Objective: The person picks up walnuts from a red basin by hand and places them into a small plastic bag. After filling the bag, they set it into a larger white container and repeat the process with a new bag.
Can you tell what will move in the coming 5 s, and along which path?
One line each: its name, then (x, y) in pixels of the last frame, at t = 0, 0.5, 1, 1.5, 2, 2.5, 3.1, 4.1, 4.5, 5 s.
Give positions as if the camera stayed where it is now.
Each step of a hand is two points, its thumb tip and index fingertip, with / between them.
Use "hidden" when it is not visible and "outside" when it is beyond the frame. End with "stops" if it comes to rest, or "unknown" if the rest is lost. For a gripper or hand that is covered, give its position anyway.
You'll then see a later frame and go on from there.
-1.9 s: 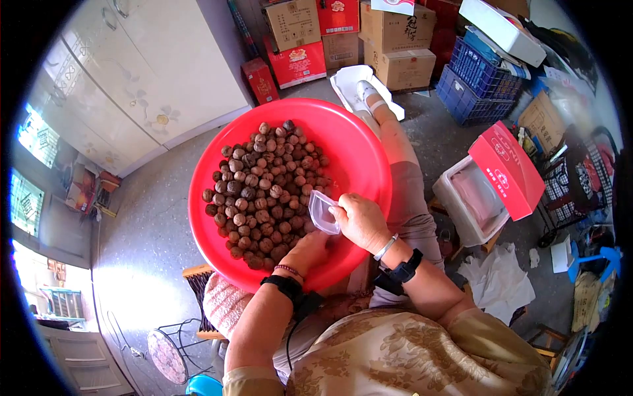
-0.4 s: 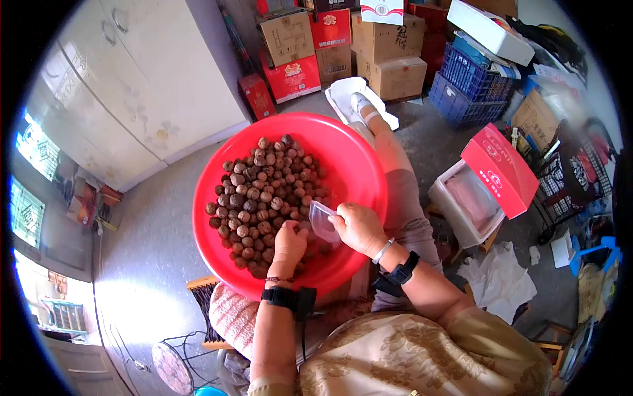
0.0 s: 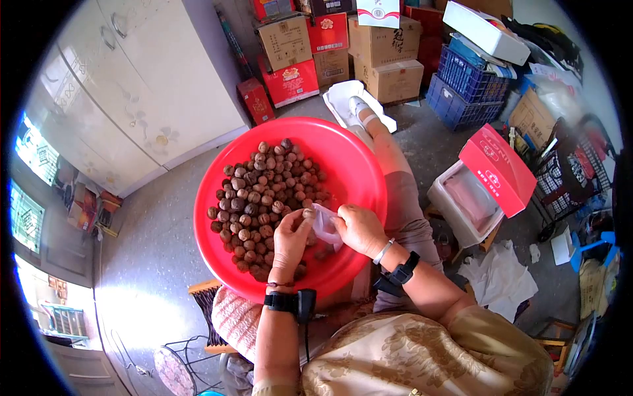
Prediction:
brown walnut: hidden hidden hidden hidden (329, 254) (300, 231) (308, 215) hidden hidden hidden
left hand: (311, 213)/(307, 207) (302, 213)/(308, 217) (299, 211)/(302, 206) (330, 255)/(335, 235) (332, 260)/(332, 245) (312, 229)/(298, 228) (307, 210)/(315, 216) (313, 218)/(314, 223) (316, 225)/(314, 227) (306, 219)/(303, 219)

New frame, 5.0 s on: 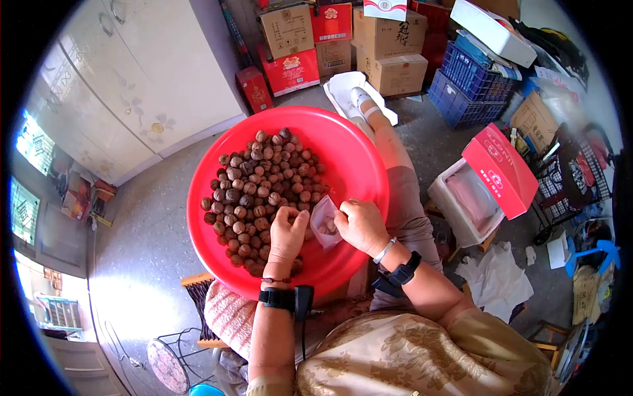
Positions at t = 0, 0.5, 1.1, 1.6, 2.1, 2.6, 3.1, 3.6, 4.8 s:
brown walnut: hidden hidden hidden (322, 252) (294, 212) hidden hidden hidden hidden
left hand: (304, 213)/(301, 213) (316, 216)/(313, 196) (312, 239)/(318, 230) (321, 255)/(327, 243) (298, 210)/(291, 211) (310, 218)/(304, 209) (286, 254)/(283, 244) (286, 253)/(282, 242) (298, 242)/(291, 231)

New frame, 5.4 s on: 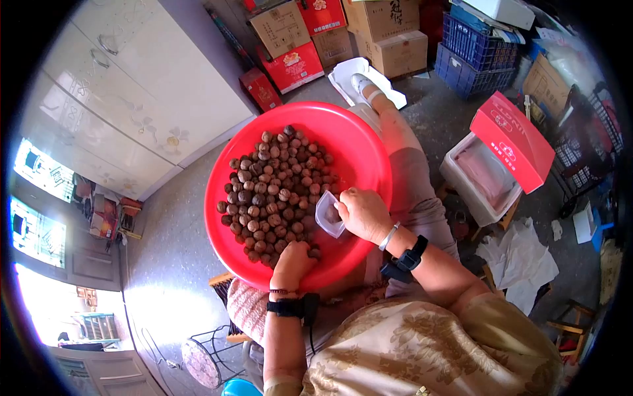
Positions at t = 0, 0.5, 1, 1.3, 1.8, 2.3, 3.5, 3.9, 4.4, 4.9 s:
small clear plastic bag: (329, 214) (331, 215) (329, 215) (330, 215) (328, 214) (327, 215) (330, 219) (328, 218) (331, 210) (281, 224)
left hand: (311, 257)/(308, 248) (290, 224)/(299, 229) (288, 222)/(293, 224) (293, 219)/(294, 217) (309, 226)/(307, 217) (323, 234)/(328, 232) (319, 212)/(307, 197) (314, 213)/(314, 214) (345, 221)/(344, 219) (273, 229)/(274, 229)
right hand: (338, 202)/(346, 202) (337, 203)/(346, 203) (337, 203)/(347, 202) (337, 203)/(347, 202) (338, 201)/(348, 202) (336, 202)/(347, 204) (334, 202)/(345, 203) (333, 203)/(345, 204) (330, 214)/(341, 215) (333, 201)/(341, 202)

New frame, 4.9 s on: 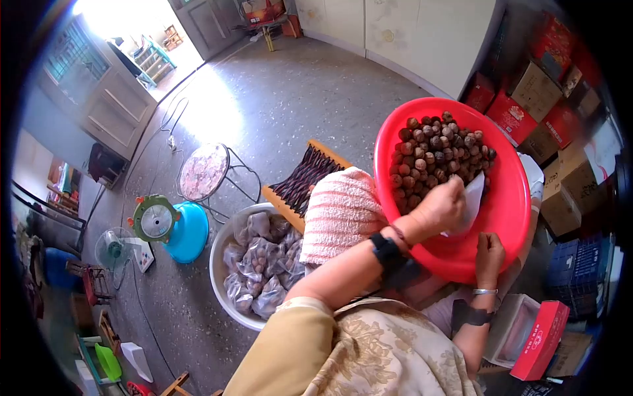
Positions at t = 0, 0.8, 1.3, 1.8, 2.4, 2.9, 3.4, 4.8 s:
small clear plastic bag: (469, 203) (261, 235) (274, 232) (271, 230) hidden hidden hidden hidden
left hand: (459, 197)/(459, 197) (244, 231)/(246, 232) (258, 229)/(251, 221) (291, 236)/(282, 222) (283, 228)/(280, 219) (303, 168)/(302, 156) (363, 179)/(364, 170) (383, 188)/(382, 181)
right hand: (483, 231)/(482, 237) (479, 232)/(481, 240) (478, 231)/(481, 241) (477, 233)/(479, 241) (479, 234)/(482, 241) (486, 236)/(487, 242) (534, 306)/(533, 307) (529, 331)/(526, 333)

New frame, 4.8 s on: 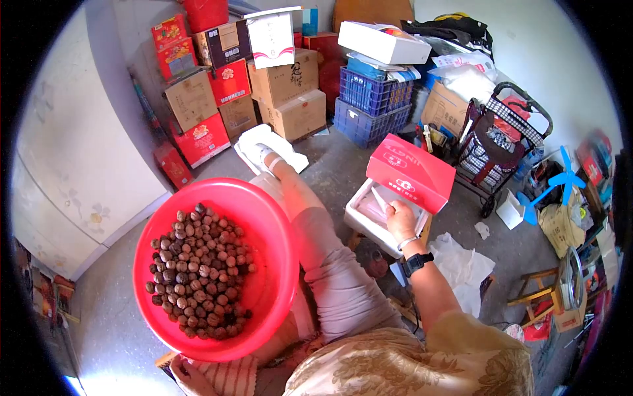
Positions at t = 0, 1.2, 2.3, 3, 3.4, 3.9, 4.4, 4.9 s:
small clear plastic bag: (381, 201) (231, 296) (233, 289) (235, 282) (234, 285) (238, 285) (244, 249) (244, 252)
brown walnut: hidden hidden hidden hidden (220, 303) (216, 286) hidden hidden
brown walnut: hidden hidden hidden hidden hidden hidden (251, 276) (236, 278)
left hand: (184, 361)/(180, 358) (236, 298)/(243, 299) (219, 303)/(214, 307) (236, 320)/(233, 321) (221, 303)/(215, 299) (227, 289)/(217, 275) (229, 278)/(227, 271) (254, 278)/(258, 275)
right hand: (387, 203)/(389, 206) (242, 297)/(249, 293) (241, 285)/(250, 285) (241, 284)/(252, 278) (241, 282)/(253, 279) (243, 278)/(253, 278) (249, 245)/(263, 248) (251, 246)/(264, 250)

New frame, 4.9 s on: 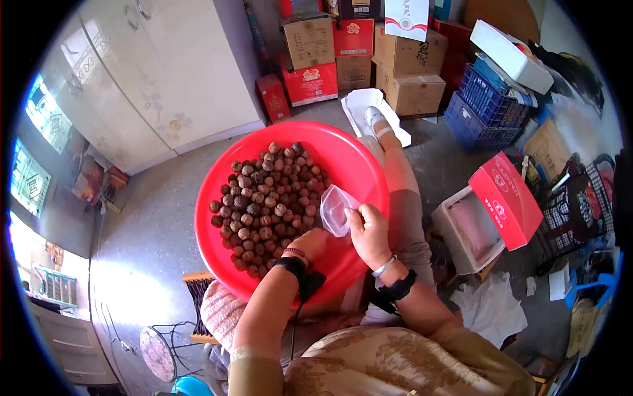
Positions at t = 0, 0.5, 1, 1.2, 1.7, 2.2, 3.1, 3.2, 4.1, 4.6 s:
small clear plastic bag: (337, 210) (329, 221) (319, 231) stops
brown walnut: (316, 232) (300, 229) (320, 238) hidden hidden hidden hidden hidden hidden hidden
left hand: (328, 237)/(333, 235) (305, 232)/(301, 227) (316, 235)/(310, 217) (308, 225)/(299, 209) (318, 262)/(321, 251) (315, 263)/(317, 254) (305, 234)/(295, 238) (295, 222)/(288, 230) (299, 226)/(297, 223) (307, 257)/(305, 254)
right hand: (347, 207)/(358, 216) (339, 213)/(350, 219) (331, 224)/(342, 227) stops

